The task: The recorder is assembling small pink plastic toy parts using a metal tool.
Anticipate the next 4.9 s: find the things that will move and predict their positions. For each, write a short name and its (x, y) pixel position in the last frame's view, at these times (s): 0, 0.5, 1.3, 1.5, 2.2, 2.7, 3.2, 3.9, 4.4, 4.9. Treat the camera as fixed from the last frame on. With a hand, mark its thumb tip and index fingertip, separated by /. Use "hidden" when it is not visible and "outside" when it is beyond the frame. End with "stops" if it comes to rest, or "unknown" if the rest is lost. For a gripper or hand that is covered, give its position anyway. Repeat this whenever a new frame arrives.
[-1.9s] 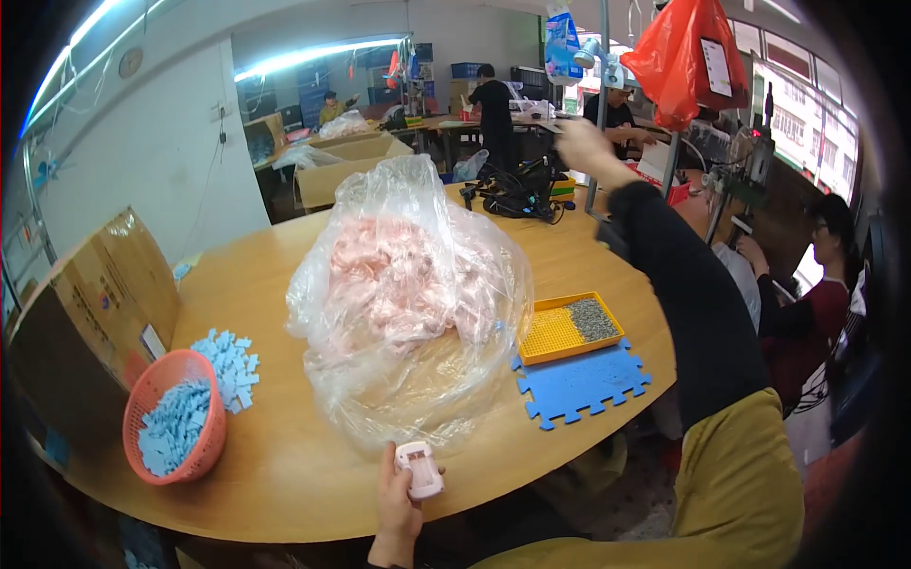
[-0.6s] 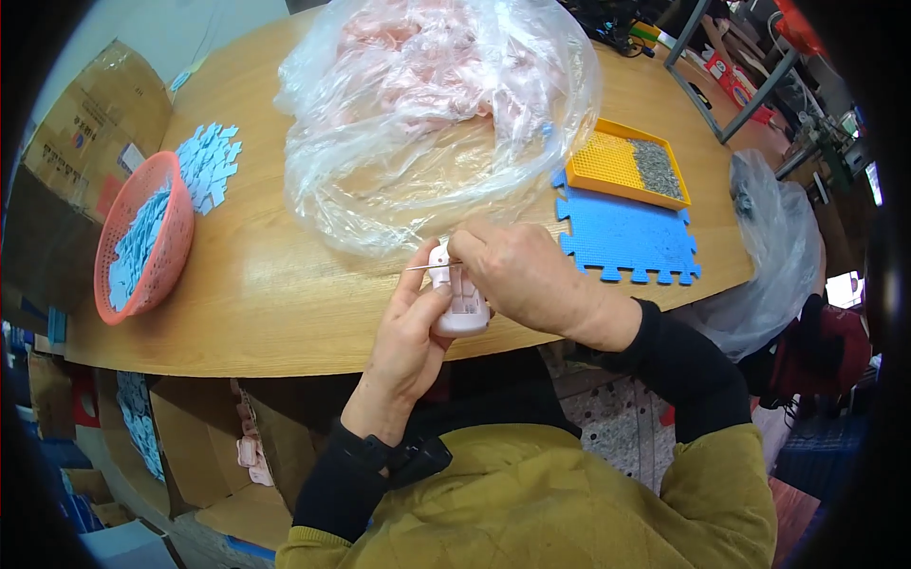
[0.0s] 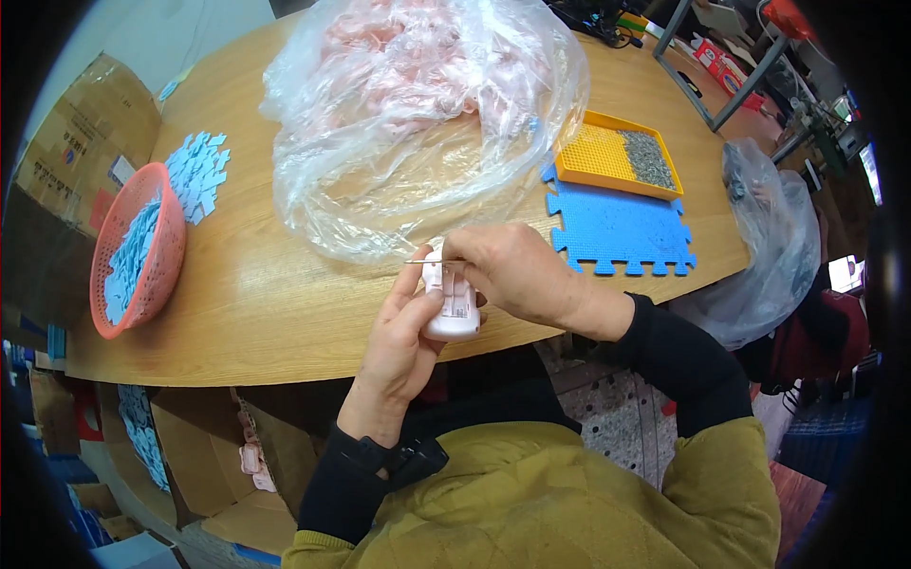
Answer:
pink plastic toy shell: (450, 294) (441, 296) (439, 294) (428, 296) (410, 291) (436, 296) (483, 286) (474, 283) (455, 292) (468, 297)
thin metal tool: (438, 262) (443, 296) (444, 264) (436, 271) (411, 292) hidden hidden hidden hidden (481, 268)
left hand: (441, 292)/(438, 248) (427, 294)/(428, 248) (429, 294)/(421, 244) (428, 299)/(415, 246) (403, 296)/(397, 237) (429, 282)/(430, 236) (482, 278)/(478, 237) (472, 274)/(473, 242) (451, 286)/(446, 248) (471, 291)/(460, 245)
right hand: (460, 267)/(456, 257) (467, 295)/(441, 268) (446, 273)/(444, 259) (441, 283)/(437, 262) (434, 288)/(419, 258) (447, 279)/(443, 253) (504, 268)/(507, 248) (490, 265)/(493, 247) (480, 285)/(477, 264) (485, 275)/(477, 246)

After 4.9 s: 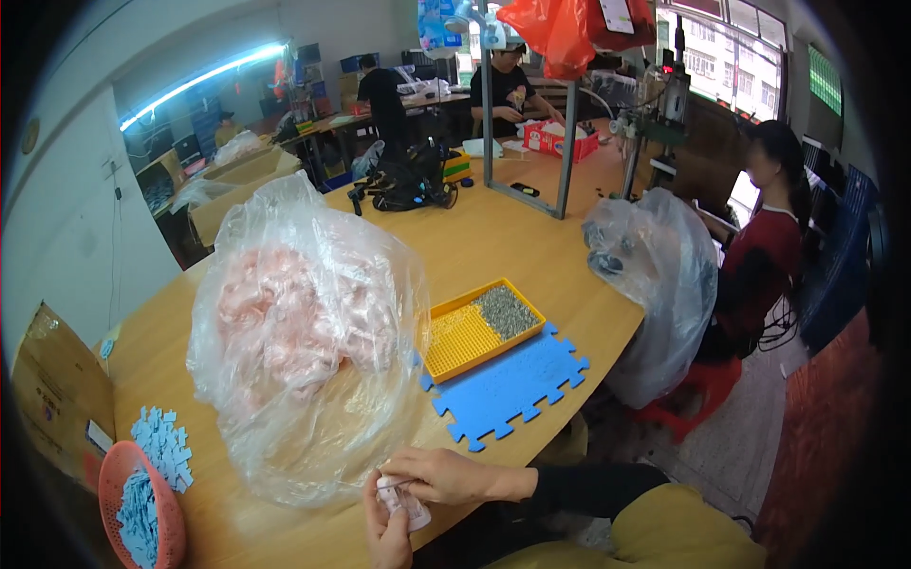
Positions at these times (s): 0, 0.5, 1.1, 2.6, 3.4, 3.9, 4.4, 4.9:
pink plastic toy shell: (403, 505) (404, 501) (403, 508) (382, 498) (370, 498) (333, 520) (295, 516) hidden
thin metal tool: (400, 484) (395, 484) (389, 484) hidden hidden (443, 320) (368, 97) hidden
left hand: (401, 502)/(381, 472) (395, 490)/(392, 472) (391, 498)/(394, 489) (373, 498)/(373, 478) (367, 501)/(353, 476) (326, 524)/(303, 502) (297, 522)/(275, 507) (297, 539)/(277, 520)
right hand: (405, 487)/(390, 471) (403, 490)/(389, 470) (400, 493)/(387, 474) (570, 238)/(560, 226) (433, 440)/(416, 430) (468, 342)/(453, 323) (431, 139)/(441, 2) unknown

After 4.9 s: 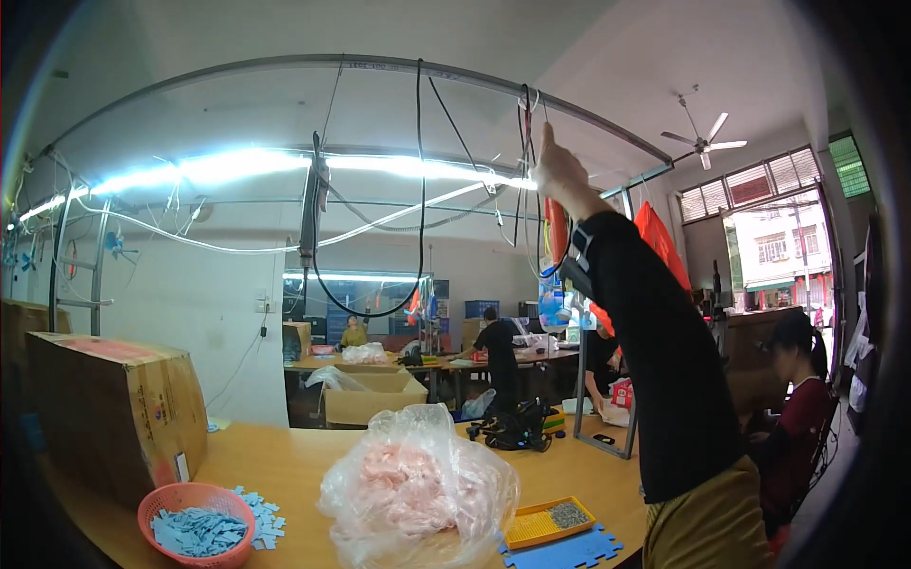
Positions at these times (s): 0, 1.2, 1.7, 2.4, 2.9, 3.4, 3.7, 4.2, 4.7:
left hand: outside outside outside outside outside outside outside (429, 542)/(429, 531) (386, 519)/(384, 510)
right hand: (536, 169)/(551, 124) (454, 507)/(435, 500) (434, 444)/(431, 442) (455, 233)/(456, 229) (500, 265)/(503, 258) (538, 328)/(536, 322) (507, 375)/(503, 374) (454, 521)/(450, 523) (449, 512)/(446, 505)

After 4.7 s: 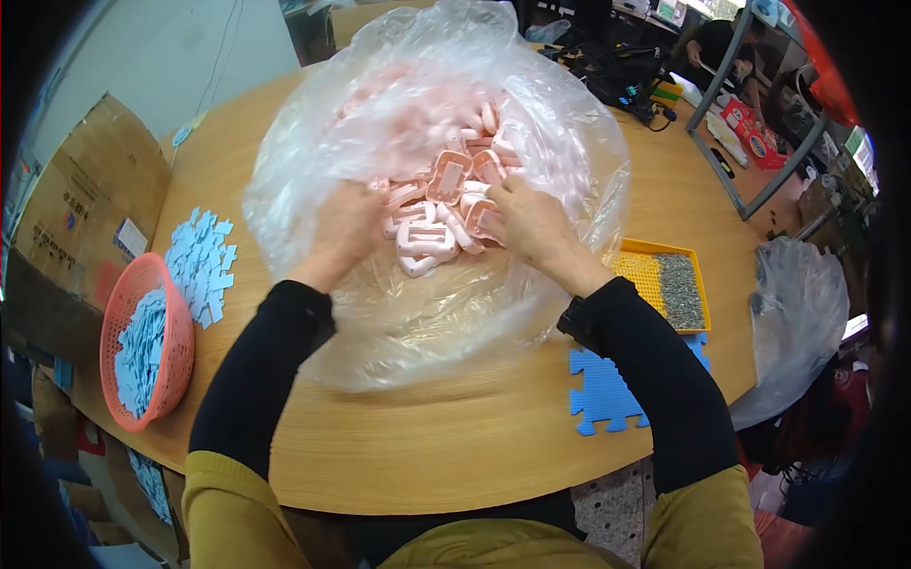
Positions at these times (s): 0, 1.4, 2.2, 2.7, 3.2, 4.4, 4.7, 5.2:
pink plastic toy shell: hidden (459, 443) (429, 466) (450, 467) (467, 468) (476, 467) (479, 466) (486, 456)
thin metal tool: hidden (513, 430) (480, 446) (480, 439) (491, 433) (495, 433) (497, 433) (507, 424)
large clear plastic bag of pink parts: (434, 192) (443, 309) stops
left hand: (382, 222)/(380, 202) (441, 474)/(437, 413) (446, 462)/(414, 423) (449, 455)/(432, 439) (451, 450)/(438, 445) (457, 451)/(461, 437) (462, 449)/(464, 435) (469, 437)/(476, 427)
right hand: (498, 220)/(495, 201) (487, 465)/(469, 426) (462, 481)/(455, 433) (461, 468)/(455, 433) (474, 466)/(464, 434) (485, 468)/(468, 436) (487, 469)/(470, 435) (491, 459)/(479, 426)

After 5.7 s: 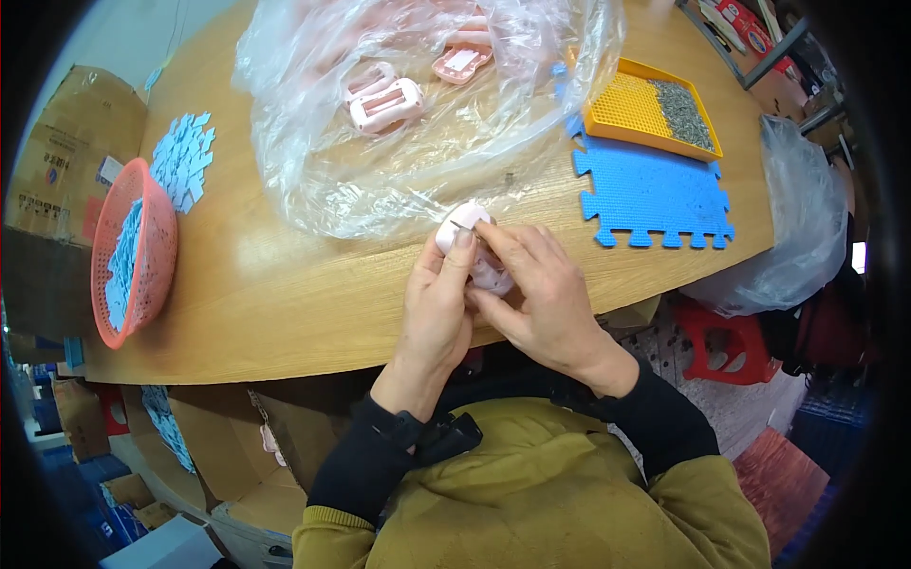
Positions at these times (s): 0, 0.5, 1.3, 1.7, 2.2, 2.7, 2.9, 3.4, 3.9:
pink plastic toy shell: (475, 248) (442, 240) (477, 254) (489, 253) (494, 272) (494, 276) (490, 277) (497, 280) (499, 284)
thin metal tool: (471, 232) (534, 190) (481, 228) (497, 218) (541, 238) (526, 244) (523, 248) (532, 225) (521, 236)
small metal battery contact: hidden (510, 181) hidden hidden (523, 227) (513, 233) (511, 236) (516, 247) hidden
left hand: (462, 235)/(474, 214) (429, 197)/(454, 200) (447, 215)/(469, 201) (453, 213)/(468, 199) (505, 236)/(508, 219) (507, 242)/(513, 234) (504, 242)/(511, 237) (503, 245)/(509, 241) (498, 272)/(477, 205)
right hand: (490, 283)/(488, 224) (560, 213)/(539, 188) (514, 256)/(488, 228) (531, 254)/(508, 221) (563, 258)/(541, 237) (555, 261)/(532, 238) (554, 263)/(530, 239) (532, 249)/(523, 234) (532, 250)/(530, 239)

